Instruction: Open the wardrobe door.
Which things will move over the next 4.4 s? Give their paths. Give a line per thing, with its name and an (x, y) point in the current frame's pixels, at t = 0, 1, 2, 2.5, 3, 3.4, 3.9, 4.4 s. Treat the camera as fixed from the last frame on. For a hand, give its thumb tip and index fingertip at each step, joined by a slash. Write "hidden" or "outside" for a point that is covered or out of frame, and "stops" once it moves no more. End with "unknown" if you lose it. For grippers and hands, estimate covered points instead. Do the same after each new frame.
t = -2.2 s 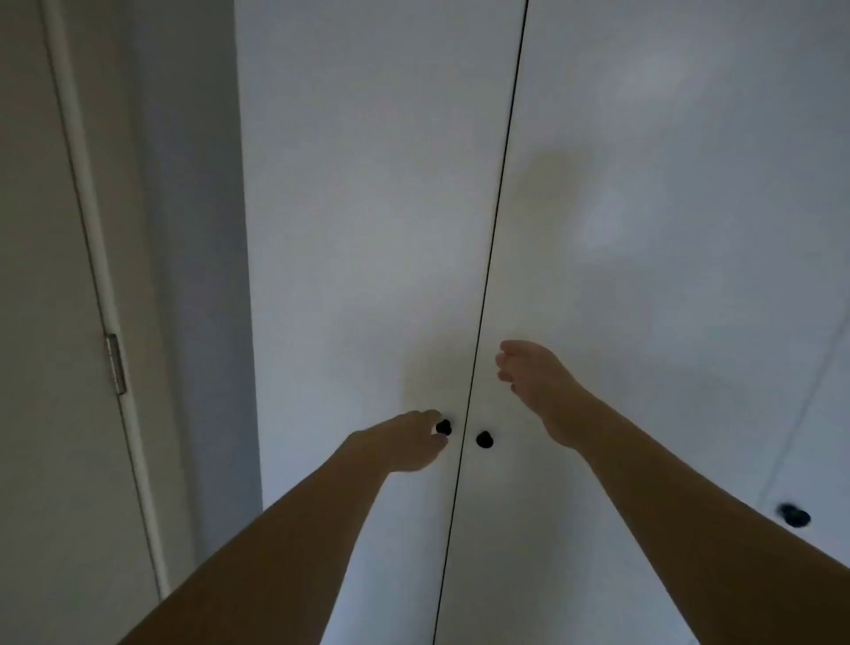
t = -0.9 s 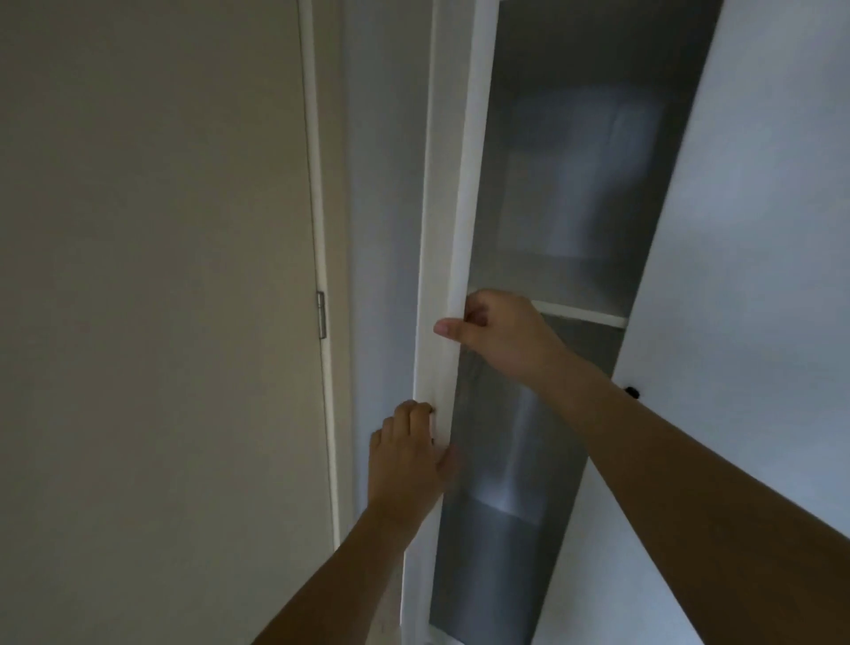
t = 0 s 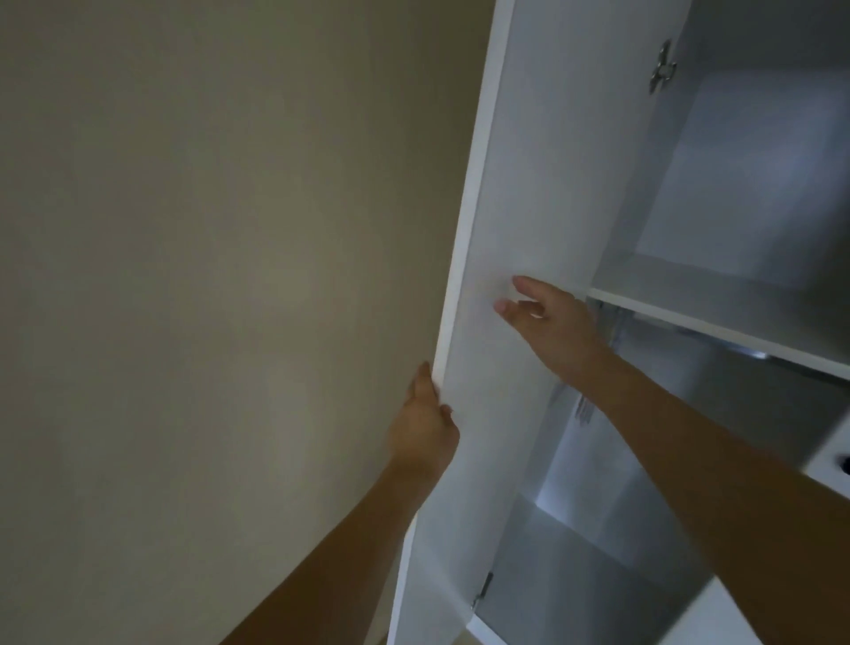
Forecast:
white wardrobe door: (518, 306) (496, 275) (496, 275) (496, 275) (496, 275) (496, 275) (496, 275) hidden
white wardrobe door: (826, 459) outside outside hidden hidden hidden hidden hidden
left hand: (446, 404)/(430, 377) outside outside unknown
right hand: (492, 301)/(509, 277) outside outside unknown

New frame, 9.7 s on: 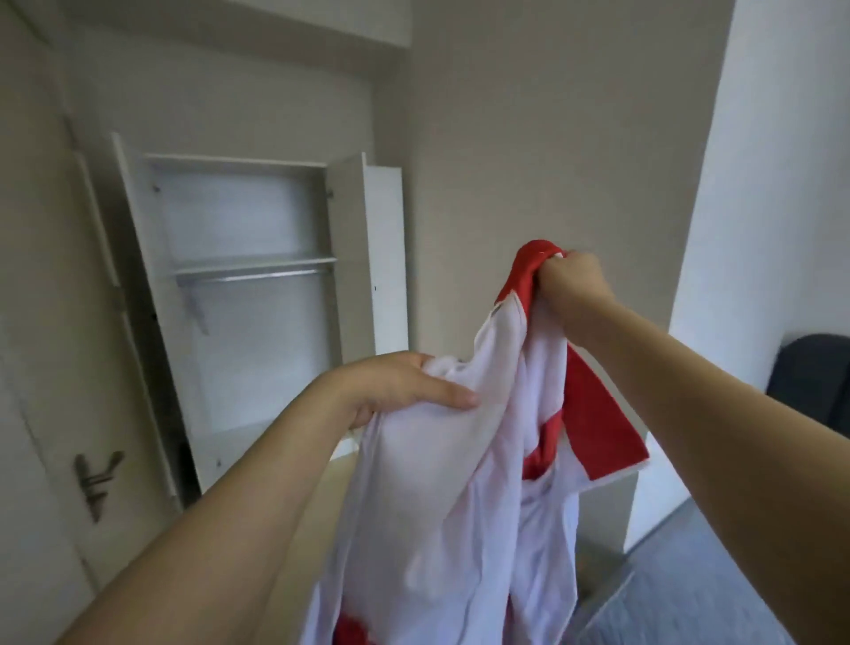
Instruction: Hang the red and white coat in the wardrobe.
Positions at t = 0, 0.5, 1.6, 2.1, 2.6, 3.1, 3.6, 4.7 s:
red and white coat: (478, 465) (349, 369) (312, 316) (302, 308) (280, 309) (256, 319) (246, 309) (284, 326)
white wire hanger: hidden hidden hidden hidden hidden hidden (200, 312) (258, 289)
left hand: (479, 406)/(472, 396) (308, 280)/(316, 276) (281, 285)/(281, 282) (263, 255)/(264, 258) (262, 288)/(264, 291) (237, 320)/(235, 324) (201, 314)/(202, 317) (246, 292)/(250, 297)
right hand: (552, 263)/(538, 279) (379, 302)/(388, 304) (337, 263)/(336, 262) (324, 284)/(322, 284) (288, 274)/(289, 281) (260, 279)/(256, 281) (244, 284)/(246, 286) (276, 292)/(276, 298)

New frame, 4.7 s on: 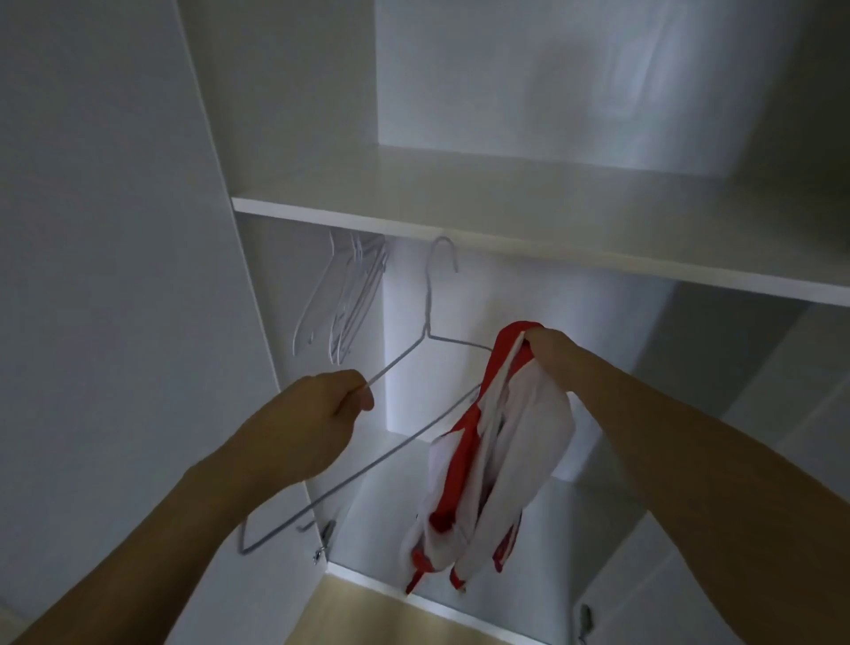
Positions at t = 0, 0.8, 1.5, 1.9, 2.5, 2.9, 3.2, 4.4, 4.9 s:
red and white coat: (498, 452) (572, 477) (545, 454) (624, 470) (675, 458) (600, 461) (558, 434) (557, 395) (557, 395)
white wire hanger: (418, 372) (518, 388) (549, 298) (607, 278) (679, 294) (652, 333) (630, 297) (615, 214) (708, 212)
left hand: (354, 381)/(366, 403) (431, 389)/(440, 427) (403, 328)/(392, 286) (548, 380)/(554, 341) (610, 397)/(616, 386) (468, 377)/(456, 381) (451, 287)/(461, 292) (568, 377)/(543, 342) (467, 412)/(465, 407)
right hand: (523, 334)/(518, 349) (598, 343)/(609, 340) (567, 259)/(558, 292) (631, 213)/(633, 282) (730, 219)/(706, 286) (676, 280)/(681, 320) (621, 260)/(646, 298) (594, 230)/(604, 231) (653, 270)/(666, 196)

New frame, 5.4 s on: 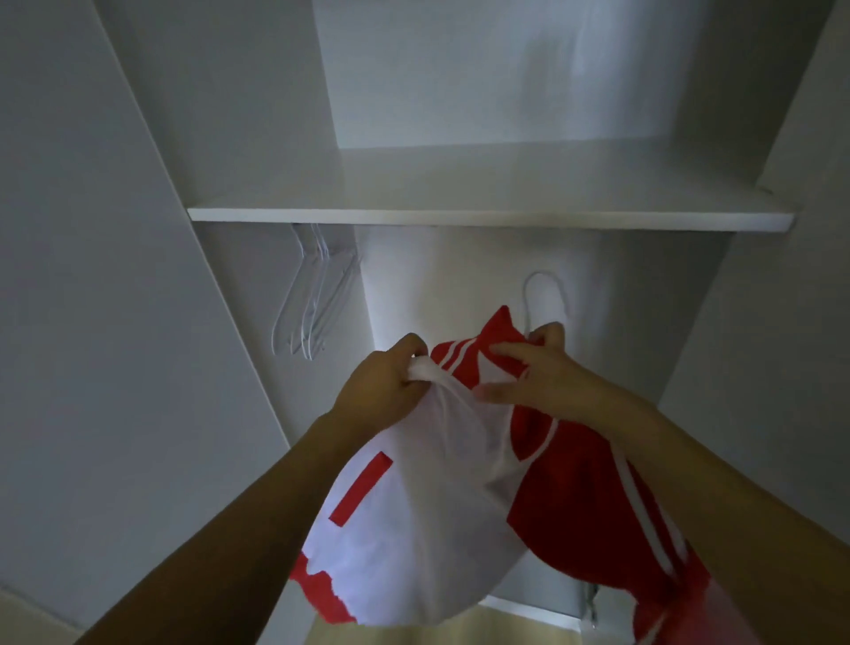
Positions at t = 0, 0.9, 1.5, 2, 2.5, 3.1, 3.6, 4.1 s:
red and white coat: (478, 472) (517, 453) (484, 451) (476, 457) (517, 463) (558, 440) (568, 446) (588, 449)
white wire hanger: (531, 326) (595, 349) (544, 337) (528, 350) (558, 351) (610, 318) (611, 318) (637, 322)
left hand: (425, 370)/(422, 357) (405, 389)/(409, 401) (450, 360)/(456, 356) (438, 373)/(439, 358) (396, 378)/(406, 377) (479, 413)/(470, 379) (515, 459)/(485, 408) (522, 427)/(505, 407)
right hand: (472, 390)/(488, 348) (537, 391)/(528, 362) (486, 408)/(519, 315) (503, 380)/(499, 371) (547, 371)/(551, 390) (592, 334)/(594, 353) (595, 335)/(604, 357) (627, 343)/(627, 366)

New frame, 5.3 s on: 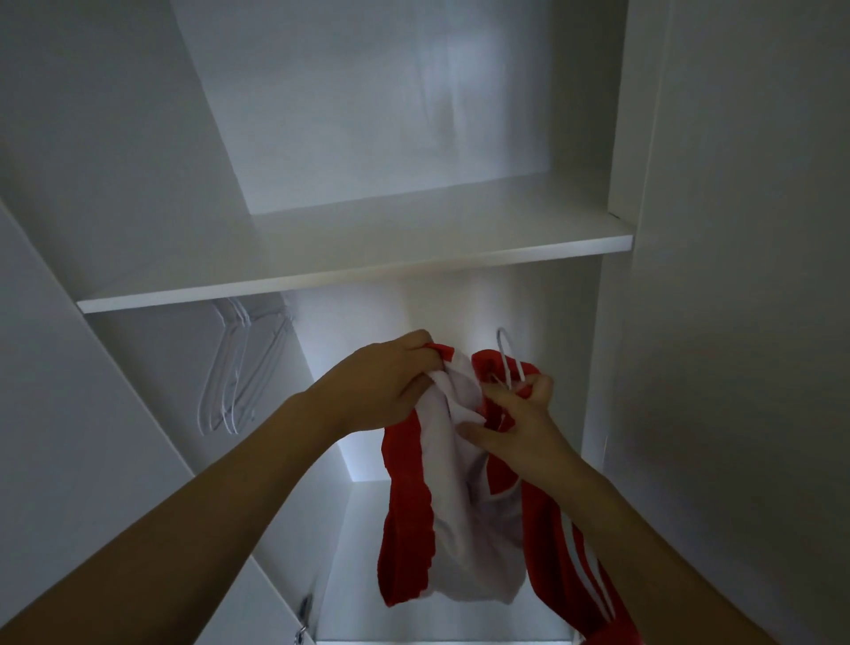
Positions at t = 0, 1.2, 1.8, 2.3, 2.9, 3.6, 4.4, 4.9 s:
red and white coat: (478, 485) (481, 513) (489, 508) (471, 497) (478, 529) (500, 547) (502, 545) (508, 556)
white wire hanger: (509, 372) (521, 399) (529, 426) (497, 394) (526, 402) (534, 410) (535, 416) (526, 421)
left hand: (427, 368)/(439, 371) (430, 382)/(428, 424) (423, 386)/(444, 384) (446, 378)/(463, 382) (439, 404)/(445, 415) (486, 444)/(470, 465) (453, 416)/(454, 414) (475, 428)/(478, 425)
right hand: (458, 425)/(468, 389) (498, 412)/(499, 421) (497, 454)/(495, 461) (454, 436)/(461, 407) (507, 415)/(496, 423) (524, 427)/(513, 427) (513, 434)/(504, 440) (503, 445)/(496, 454)

